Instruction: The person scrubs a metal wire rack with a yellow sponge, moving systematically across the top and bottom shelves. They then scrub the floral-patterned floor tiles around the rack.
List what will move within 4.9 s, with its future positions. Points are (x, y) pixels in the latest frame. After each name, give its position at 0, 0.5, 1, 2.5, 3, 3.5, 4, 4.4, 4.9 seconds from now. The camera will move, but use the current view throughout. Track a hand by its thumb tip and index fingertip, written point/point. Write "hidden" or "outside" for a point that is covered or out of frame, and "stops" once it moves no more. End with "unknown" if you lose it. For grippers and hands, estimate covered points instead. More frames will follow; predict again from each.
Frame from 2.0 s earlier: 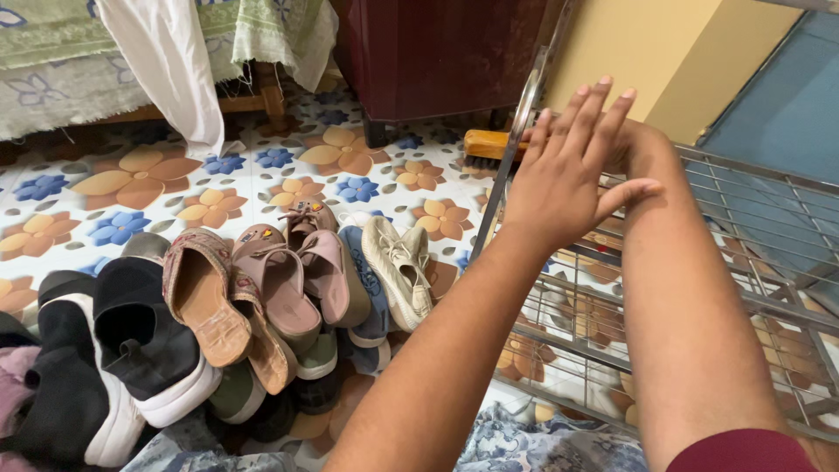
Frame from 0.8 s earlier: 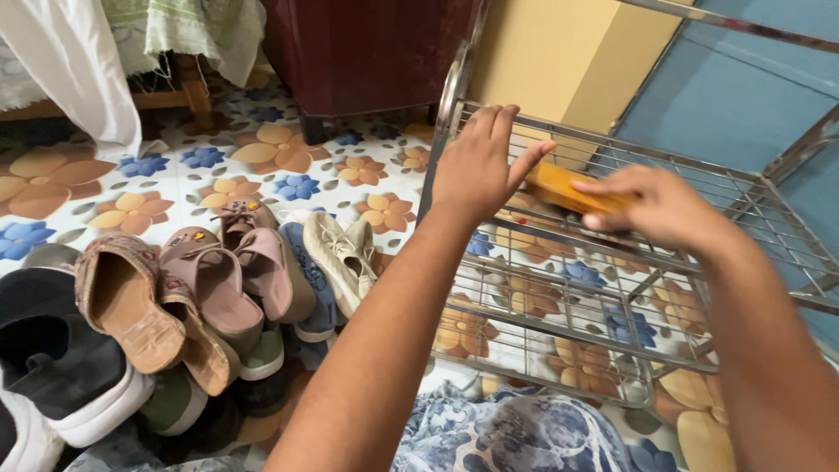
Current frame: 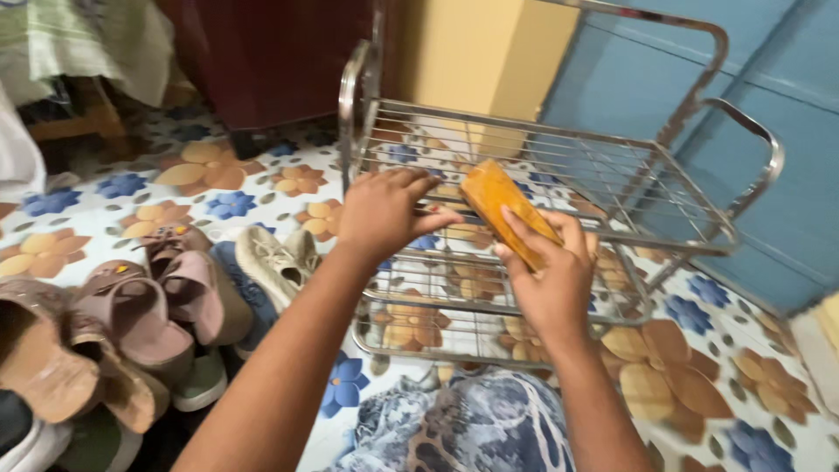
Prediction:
yellow wooden scrub brush: (509, 214) (751, 235) (602, 225) (762, 157) (746, 117) (694, 140) (692, 138) (749, 107) (728, 182)
left hand: (460, 222)/(434, 183) (445, 220)/(439, 197) (466, 220)/(424, 207) (618, 217)/(587, 183) (617, 217)/(590, 184) (614, 215)/(587, 184) (618, 215)/(584, 185) stops
right hand: (506, 256)/(516, 215) (718, 268)/(756, 241) (600, 264)/(611, 223) (760, 194)/(764, 164) (744, 144)/(749, 120) (717, 165)/(720, 148) (712, 154)/(718, 137) (750, 132)/(775, 101) (721, 218)/(731, 191)

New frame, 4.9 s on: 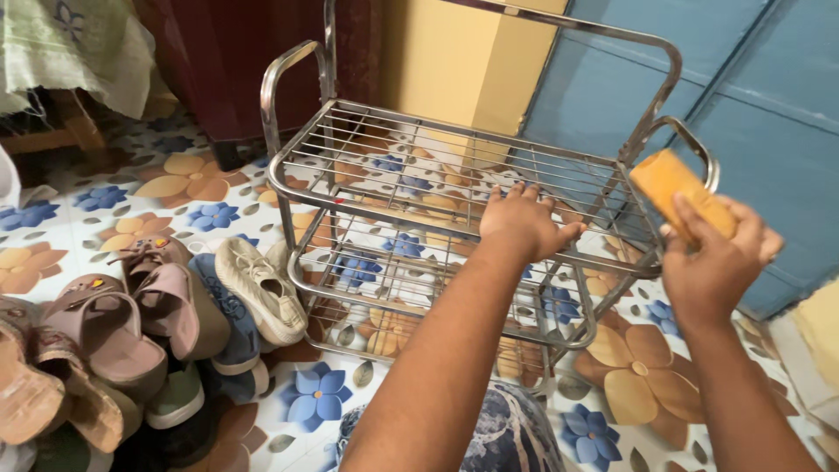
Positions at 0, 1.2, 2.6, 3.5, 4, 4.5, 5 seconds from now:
yellow wooden scrub brush: (682, 197) (695, 219) (714, 135) (662, 215) (605, 358) (514, 320) (357, 291)
left hand: (582, 227)/(551, 198) (580, 225)/(550, 203) (581, 229)/(547, 202) (579, 220)/(542, 218) (475, 327)/(485, 274) (369, 296)/(352, 267) (355, 286)/(343, 267)
right hand: (676, 232)/(684, 205) (664, 252)/(698, 225) (697, 161)/(712, 135) (666, 247)/(666, 225) (604, 366)/(630, 347) (503, 338)/(533, 319) (340, 333)/(367, 289)

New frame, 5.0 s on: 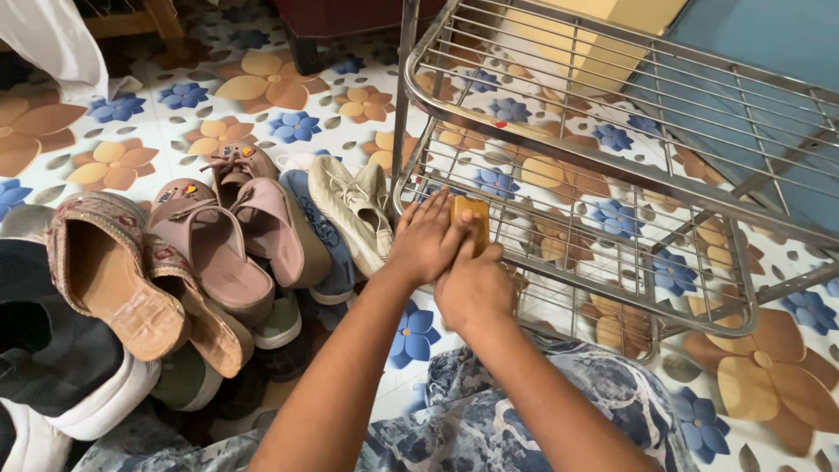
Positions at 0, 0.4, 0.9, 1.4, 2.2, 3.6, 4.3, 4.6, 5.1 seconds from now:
yellow wooden scrub brush: (469, 224) (591, 270) (650, 283) (486, 227) (668, 280) (515, 220) (529, 209) (648, 253) (543, 216)
left hand: (468, 218)/(447, 193) (486, 242)/(449, 193) (486, 243)/(452, 195) (463, 231)/(452, 196) (465, 231)/(452, 195) (456, 227)/(442, 195) stops
right hand: (447, 269)/(479, 223) (580, 296)/(609, 270) (624, 302)/(663, 278) (467, 257)/(497, 215) (646, 300)/(691, 275) (528, 247)/(518, 218) (541, 236)/(533, 212) (656, 281)/(654, 248) (551, 243)/(548, 216)

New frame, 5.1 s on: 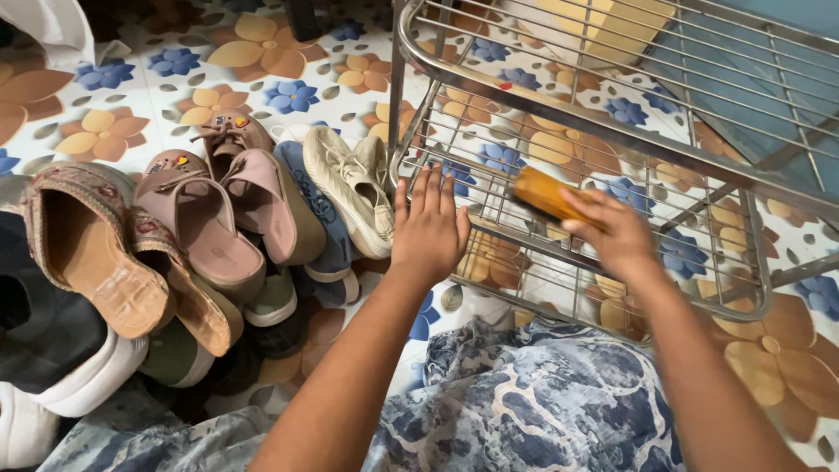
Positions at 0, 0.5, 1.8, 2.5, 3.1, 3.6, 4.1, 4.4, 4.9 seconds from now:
yellow wooden scrub brush: (556, 199) (467, 160) (450, 124) (460, 147) (480, 68) (621, 120) (741, 164) (747, 164) (477, 76)
left hand: (463, 211)/(445, 175) (462, 209)/(440, 174) (465, 210)/(450, 176) (463, 210)/(447, 174) (463, 208)/(448, 169) (462, 210)/(448, 172) (513, 185)/(468, 182) (494, 170)/(476, 170) (502, 177)/(467, 135)
right hand: (563, 228)/(561, 200) (479, 185)/(475, 152) (449, 151)/(459, 114) (471, 174)/(455, 145) (490, 99)/(506, 79) (619, 150)/(642, 132) (721, 175)/(754, 173) (714, 166)/(754, 169) (478, 111)/(489, 97)

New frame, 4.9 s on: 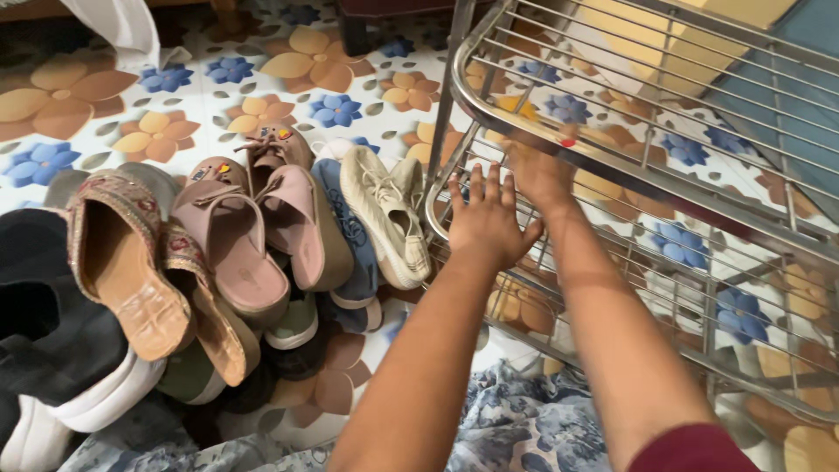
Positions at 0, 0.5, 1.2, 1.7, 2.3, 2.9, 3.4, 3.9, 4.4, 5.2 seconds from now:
yellow wooden scrub brush: (519, 111) (570, 132) (817, 230) (570, 129) (605, 109) (516, 89) (511, 91) (507, 94) (706, 181) (610, 198)
right hand: (518, 147)/(530, 133) (562, 169)/(585, 144) (789, 234)/(818, 232) (548, 156)/(560, 145) (625, 123)/(638, 114) (526, 95)/(546, 90) (618, 117)/(632, 115) (494, 122)/(502, 108) (690, 222)/(705, 215) (598, 219)/(604, 193)

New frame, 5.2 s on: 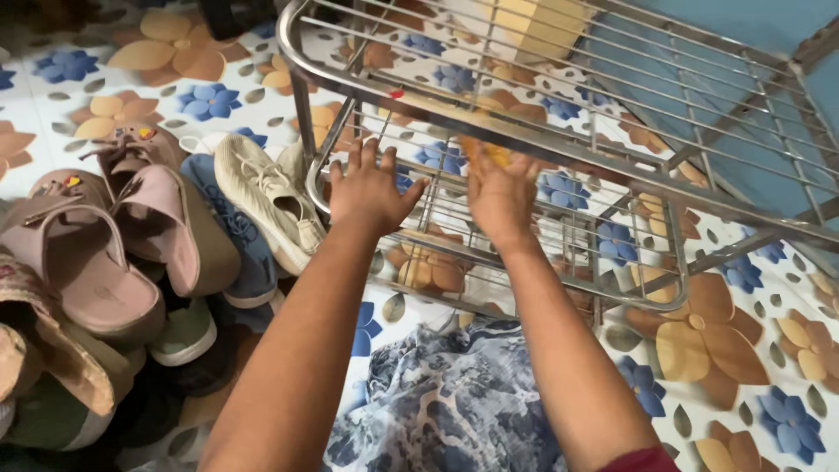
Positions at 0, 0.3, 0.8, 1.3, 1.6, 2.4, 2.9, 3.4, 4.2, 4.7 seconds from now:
yellow wooden scrub brush: (485, 152) (605, 143) (649, 178) (549, 259) (475, 236) (302, 95) (311, 59) (329, 94) (355, 114) (389, 18)
left hand: (423, 181)/(387, 144) (428, 184)/(422, 153) (478, 243)/(471, 190) (464, 219)/(446, 162) (450, 209)/(441, 161) (340, 165)/(275, 137) (344, 168)/(279, 140) (343, 162)/(271, 138) (358, 157)/(326, 120) (394, 170)/(380, 130)
right hand: (477, 173)/(480, 148) (604, 164)/(622, 168) (633, 216)/(655, 186) (524, 299)/(570, 232) (452, 276)/(492, 211) (364, 150)/(312, 92) (358, 117)/(329, 83) (359, 144)/(325, 95) (381, 105)/(366, 133) (397, 85)/(394, 37)

